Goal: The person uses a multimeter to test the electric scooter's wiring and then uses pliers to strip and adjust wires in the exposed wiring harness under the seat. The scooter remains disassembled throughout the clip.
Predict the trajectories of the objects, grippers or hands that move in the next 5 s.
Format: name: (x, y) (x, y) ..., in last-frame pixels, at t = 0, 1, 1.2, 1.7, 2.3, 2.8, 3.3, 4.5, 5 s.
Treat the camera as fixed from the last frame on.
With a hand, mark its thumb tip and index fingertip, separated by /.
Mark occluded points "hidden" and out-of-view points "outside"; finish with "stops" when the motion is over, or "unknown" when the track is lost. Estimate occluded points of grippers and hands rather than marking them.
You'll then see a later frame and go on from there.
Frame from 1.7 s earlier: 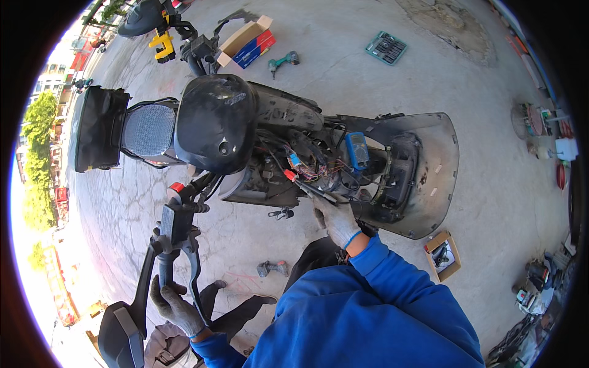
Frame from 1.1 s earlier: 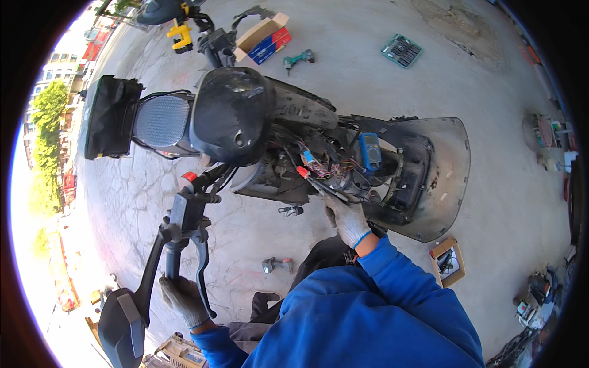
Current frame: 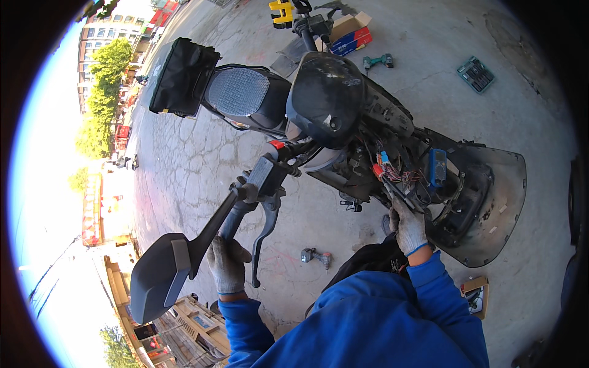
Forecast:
grey multimeter probe: (391, 194) (391, 194) (389, 194) (394, 193) (401, 186) (408, 178) (407, 178) (393, 192) (393, 192)
black multimeter probe: (399, 194) (398, 194) (396, 194) (400, 193) (407, 184) (415, 174) (414, 175) (400, 193) (400, 193)
red wire connector: (377, 170) (378, 170) (377, 170) (381, 170) (384, 165) (387, 159) (386, 159) (378, 168) (379, 167)
black throttle grip: (230, 228) (232, 225) (232, 225) (237, 226) (240, 212) (243, 200) (241, 199) (233, 212) (233, 211)
left hand: (214, 237)/(231, 239) (209, 234)/(237, 237) (210, 235)/(237, 239) (230, 240)/(228, 231) (260, 211)/(246, 196) (255, 206)/(235, 205) (254, 204)/(240, 207) (241, 212)/(231, 217) (244, 215)/(228, 208)
right hand: (395, 198)/(392, 200) (391, 202)/(390, 203) (390, 204)/(389, 203) (393, 202)/(391, 200) (406, 194)/(403, 197) (416, 185)/(410, 187) (414, 188)/(410, 189) (396, 203)/(392, 210) (399, 205)/(395, 211)

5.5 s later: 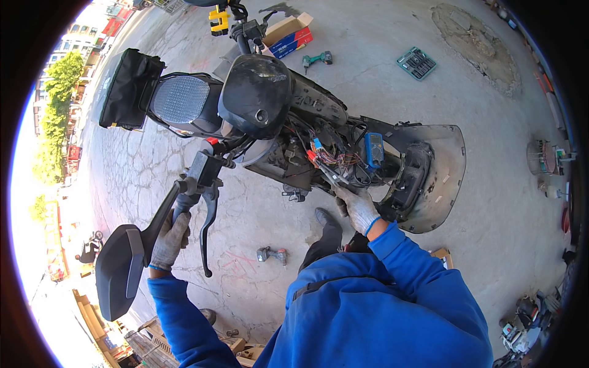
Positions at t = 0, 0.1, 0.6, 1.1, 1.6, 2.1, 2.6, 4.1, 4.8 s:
left hand: (186, 213)/(188, 219) (188, 214)/(186, 217) (191, 216)/(180, 211) (190, 215)/(182, 211) (194, 214)/(184, 204) (195, 212)/(196, 215) stops

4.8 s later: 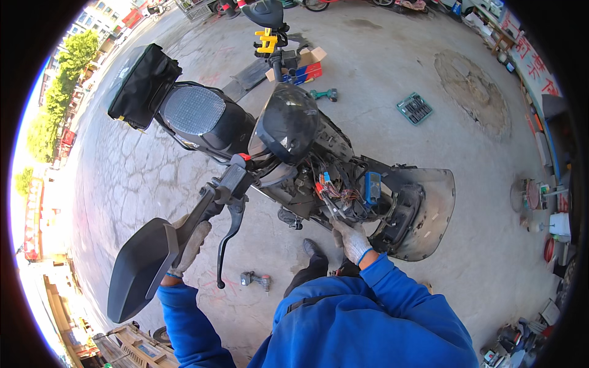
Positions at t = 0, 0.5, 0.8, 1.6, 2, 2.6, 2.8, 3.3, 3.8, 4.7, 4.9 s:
grey multimeter probe: (331, 208) (332, 208) (334, 208) (355, 190) (356, 196) (343, 207) hidden hidden hidden hidden hidden
black multimeter probe: (338, 207) (339, 207) (340, 207) (358, 183) (359, 189) (348, 204) (349, 200) hidden hidden hidden hidden
red wire connector: (319, 188) (320, 187) (321, 187) (333, 175) (334, 181) (327, 188) (325, 190) (329, 181) (329, 182) (328, 183) (327, 179)
black throttle grip: (206, 213) (206, 213) (206, 214) (192, 236) stops
left hand: (207, 227)/(204, 226) (206, 227)/(201, 220) (207, 225)/(202, 215) (191, 255)/(185, 248) (309, 224)/(314, 225) (321, 183)/(327, 184) (319, 183)/(327, 182) (334, 174)/(342, 175) (336, 171)/(344, 174) (336, 171)/(342, 173) (332, 167)/(340, 173)
right hand: (334, 218)/(334, 227) (335, 222)/(333, 223) (335, 221)/(333, 225) (369, 194)/(360, 198) (370, 202)/(361, 207) (347, 211)/(343, 219) (348, 209)/(343, 218) (363, 207)/(359, 211) (357, 204)/(353, 211) (357, 213)/(352, 209) (353, 207)/(348, 204)

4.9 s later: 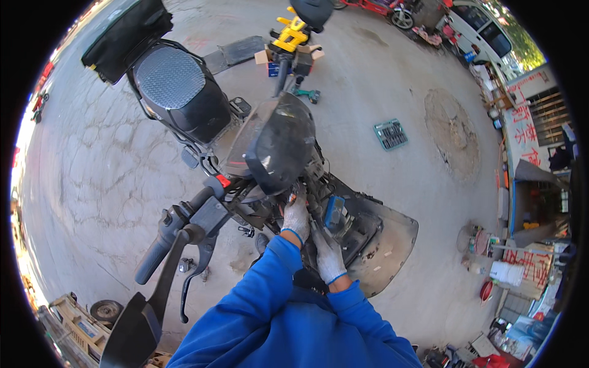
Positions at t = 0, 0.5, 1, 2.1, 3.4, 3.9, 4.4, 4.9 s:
grey multimeter probe: hidden (305, 229) (305, 234) (316, 225) (318, 224) (310, 222) stops
black multimeter probe: hidden (310, 228) (309, 235) (310, 221) (324, 212) (320, 210) stops
left hand: (301, 187)/(308, 195) (280, 191)/(292, 195) (291, 198)/(300, 200) (288, 195)/(295, 197) (279, 192)/(290, 195) (279, 192)/(292, 193) (289, 200)/(291, 199) (280, 194)/(292, 199)
right hand: (315, 236)/(310, 231) (305, 238)/(299, 243) (307, 238)/(298, 242) (319, 232)/(323, 228) (320, 231)/(321, 224) (312, 233)/(316, 219) stops

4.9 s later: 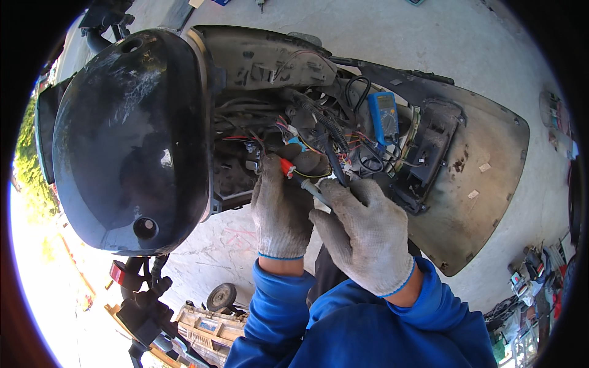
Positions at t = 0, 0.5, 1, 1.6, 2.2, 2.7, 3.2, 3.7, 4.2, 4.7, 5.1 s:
grey multimeter probe: (320, 196) (322, 188) (328, 180) (332, 183) (334, 181) (333, 184) (334, 185) (337, 181) (332, 188) (331, 192) (328, 198)
black multimeter probe: (334, 162) (322, 255) (327, 195) (323, 195) (325, 190) (322, 195) (320, 192) (317, 191) (313, 193) (313, 197) (307, 202)
red wire connector: (287, 167) (276, 163) (278, 160) (280, 161) (280, 161) (279, 165) (280, 166) (282, 167) (281, 170) (278, 170) (277, 173)
left hand: (261, 158)/(292, 150) (255, 155)/(283, 146) (257, 156)/(285, 141) (260, 155)/(285, 140) (262, 153)/(286, 146) (259, 156)/(284, 152) (260, 155)/(282, 148) (262, 156)/(284, 150) (261, 158)/(282, 153) (262, 152)/(285, 162) (257, 160)/(281, 156)
right hand: (330, 214)/(329, 188) (348, 272)/(335, 243) (349, 224)/(349, 201) (346, 224)/(343, 202) (348, 215)/(344, 196) (341, 218)/(335, 196) (335, 208)/(333, 196) (335, 202)/(329, 204) (324, 208)/(320, 190) (322, 212)/(318, 189) (316, 220)/(311, 197)

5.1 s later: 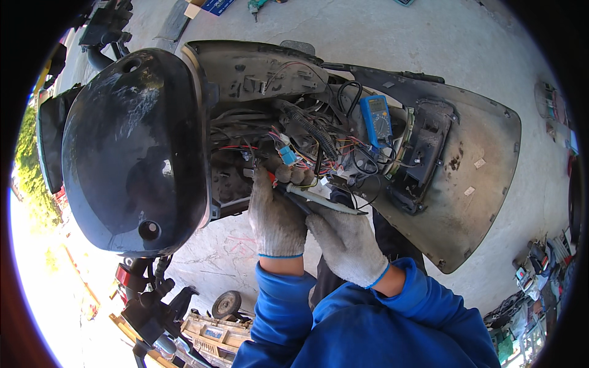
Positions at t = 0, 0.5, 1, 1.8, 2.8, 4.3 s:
grey multimeter probe: (322, 201) (325, 207) (303, 209) (298, 211) (301, 211) (291, 217)
black multimeter probe: (302, 206) (308, 210) (315, 241) (307, 200) (306, 199) (296, 205)
red wire connector: (272, 179) (266, 177) (259, 175) (266, 175) (269, 176) (269, 178)
left hand: (253, 168)/(275, 163) (259, 166)/(280, 163) (240, 162)/(263, 163) (249, 163)/(273, 156) (252, 165)/(273, 160) (251, 168)/(275, 163)
right hand: (310, 223)/(305, 201) (316, 231)/(311, 204) (332, 262)/(328, 237) (321, 214)/(315, 197) (319, 214)/(313, 195) (298, 221)/(293, 198)

